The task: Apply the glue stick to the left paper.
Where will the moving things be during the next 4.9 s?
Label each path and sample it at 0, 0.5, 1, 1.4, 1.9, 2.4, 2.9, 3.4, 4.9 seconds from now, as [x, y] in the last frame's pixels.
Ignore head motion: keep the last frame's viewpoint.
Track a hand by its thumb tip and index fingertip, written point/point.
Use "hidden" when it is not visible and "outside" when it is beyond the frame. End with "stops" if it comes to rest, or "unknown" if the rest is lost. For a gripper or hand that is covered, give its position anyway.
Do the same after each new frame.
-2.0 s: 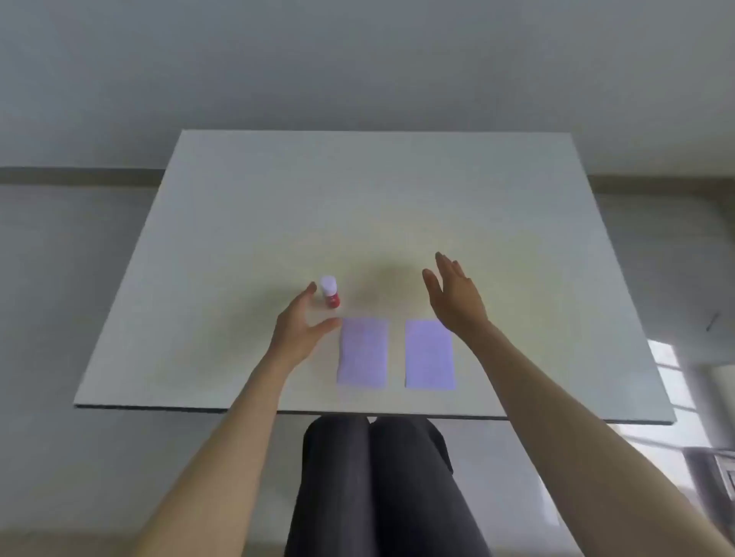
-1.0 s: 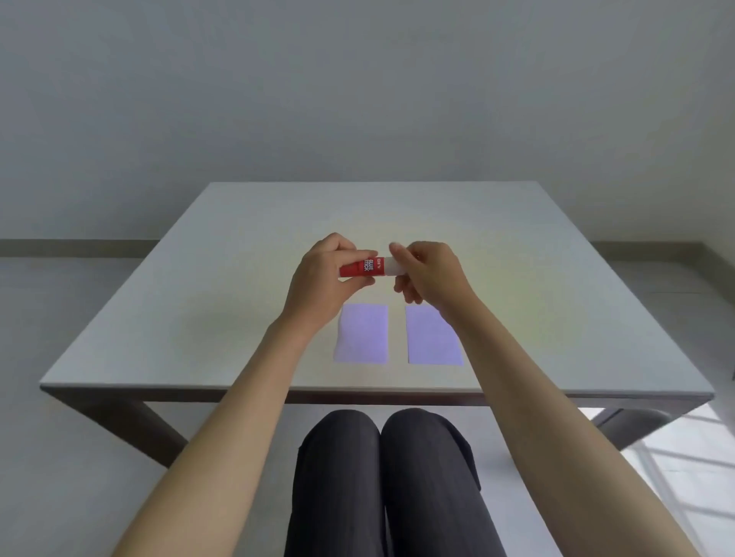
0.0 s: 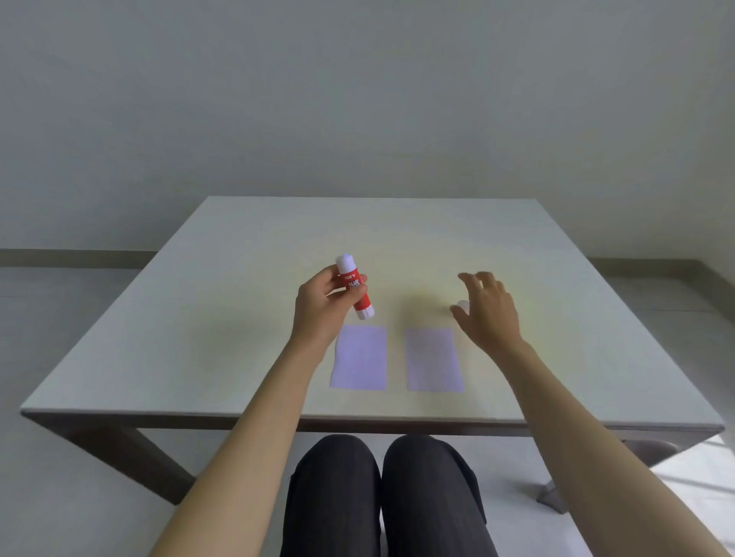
red glue stick: [355, 287] [358, 263] [370, 255] [363, 258] [376, 282] [388, 321] [349, 361] [388, 337] [377, 334]
left hand: [364, 286]/[361, 270] [368, 253]/[359, 259] [377, 246]/[372, 251] [370, 249]/[367, 250] [373, 277]/[383, 265] [343, 365]/[347, 316] [351, 379]/[347, 319] [346, 378]/[344, 319] [345, 379]/[343, 318]
right hand: [457, 305]/[462, 276] [383, 271]/[374, 278] [395, 264]/[385, 270] [387, 269]/[379, 272] [393, 283]/[385, 318] [380, 318]/[381, 315] [343, 363]/[340, 352] [382, 341]/[378, 329] [372, 336]/[373, 322]

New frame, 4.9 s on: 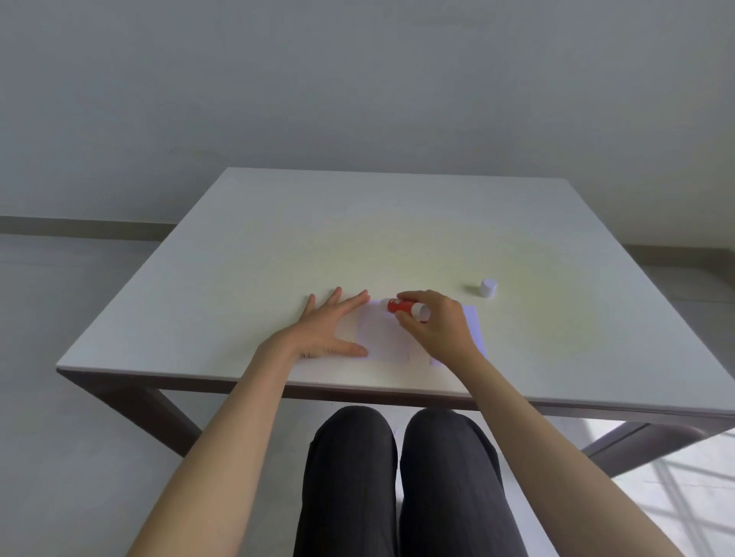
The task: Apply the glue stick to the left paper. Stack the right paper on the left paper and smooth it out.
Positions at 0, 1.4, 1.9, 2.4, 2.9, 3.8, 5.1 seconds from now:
red glue stick: [404, 308] [342, 257] stops
lavender paper sheet with markings: [384, 331] [384, 331] [381, 341] [447, 281] [468, 269] [460, 327] [413, 323]
left hand: [367, 353]/[366, 294] [343, 251]/[343, 265] [344, 252]/[294, 216] [385, 281]/[386, 290] [437, 290]/[421, 284] [430, 320]/[409, 301] [398, 348]/[396, 296]
right hand: [397, 311]/[397, 298] [395, 354]/[390, 331] [371, 405]/[380, 384] [475, 280]/[474, 283] [490, 301]/[489, 310] [486, 348]/[488, 354] [401, 334]/[407, 300]

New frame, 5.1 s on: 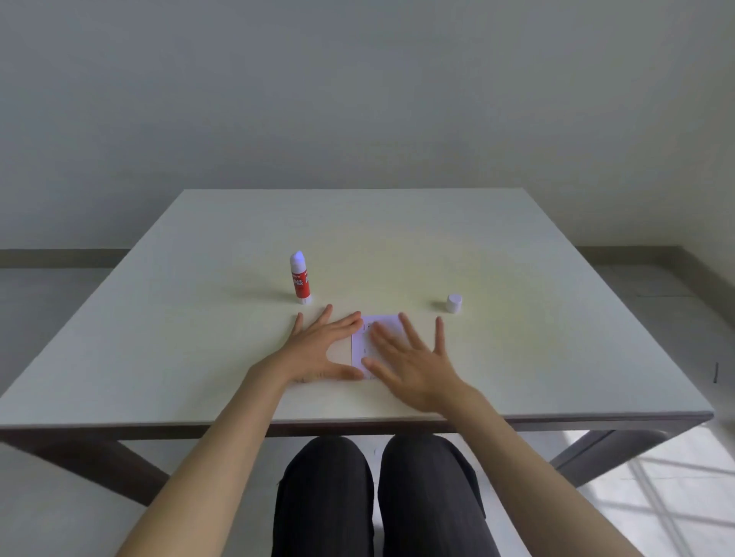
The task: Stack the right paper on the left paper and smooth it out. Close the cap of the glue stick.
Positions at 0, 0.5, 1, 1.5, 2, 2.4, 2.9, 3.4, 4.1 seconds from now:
red glue stick: [300, 279] [300, 279] [300, 279] [300, 279] [300, 279] [300, 279] [300, 279] [353, 273] [359, 268]
left hand: [366, 372]/[363, 316] [366, 372]/[364, 316] [364, 375]/[362, 317] [364, 375]/[363, 317] [364, 375]/[364, 316] [363, 375]/[362, 314] [313, 282]/[291, 269] [355, 263]/[360, 261] [363, 255]/[366, 257]
right hand: [366, 357]/[374, 320] [345, 394]/[353, 337] [367, 384]/[379, 329] [373, 361]/[386, 317] [341, 394]/[348, 336] [357, 383]/[368, 328] [369, 363]/[394, 302] [380, 279]/[346, 308] [369, 296]/[384, 297]

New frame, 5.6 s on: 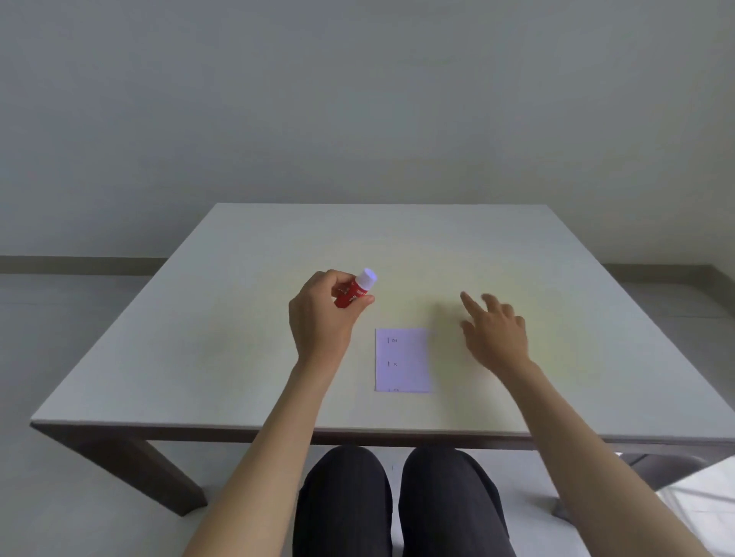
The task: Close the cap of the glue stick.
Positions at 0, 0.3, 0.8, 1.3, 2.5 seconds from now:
red glue stick: [351, 292] [368, 300] [382, 312] [379, 321] [344, 301]
white glue stick cap: hidden [456, 298] [410, 299] [401, 316] [339, 281]
left hand: [370, 295]/[356, 287] [386, 306]/[367, 298] [399, 320]/[379, 309] [393, 321]/[372, 315] [371, 313]/[337, 300]
right hand: [467, 321]/[467, 291] [452, 300]/[453, 287] [409, 307]/[403, 284] [393, 324]/[403, 318] [427, 329]/[430, 324]

